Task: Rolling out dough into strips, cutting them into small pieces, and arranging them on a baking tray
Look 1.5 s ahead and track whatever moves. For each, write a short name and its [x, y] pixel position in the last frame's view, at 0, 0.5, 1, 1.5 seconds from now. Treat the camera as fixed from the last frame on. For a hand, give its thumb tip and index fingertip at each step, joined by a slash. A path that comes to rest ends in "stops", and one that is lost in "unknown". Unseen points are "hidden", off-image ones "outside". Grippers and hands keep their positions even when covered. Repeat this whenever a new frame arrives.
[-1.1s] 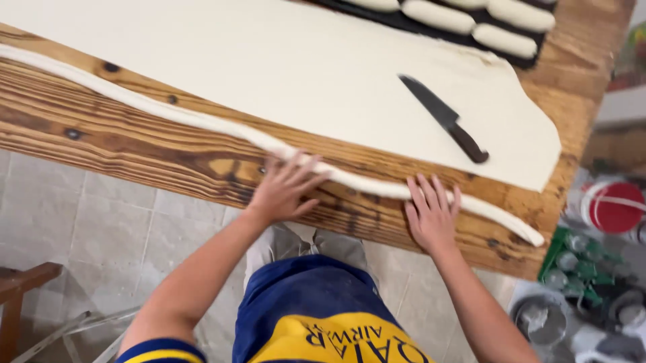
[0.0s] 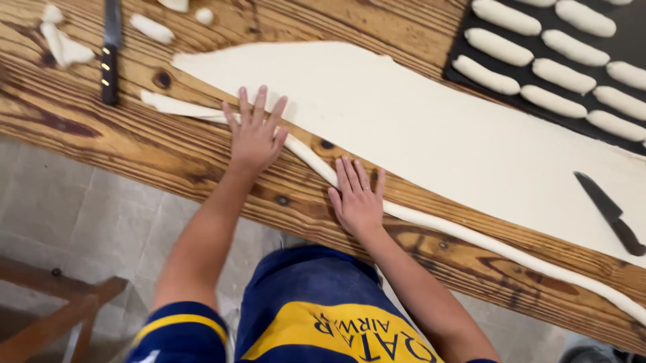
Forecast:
long dough rope: [416, 217] [368, 202] [339, 193] [354, 189]
left hand: [291, 138]/[286, 112] [174, 128]/[182, 112] [195, 103]/[212, 79] [203, 119]/[212, 92]
right hand: [331, 194]/[338, 164] [258, 167]/[264, 147] [230, 123]/[246, 100] [229, 137]/[237, 112]

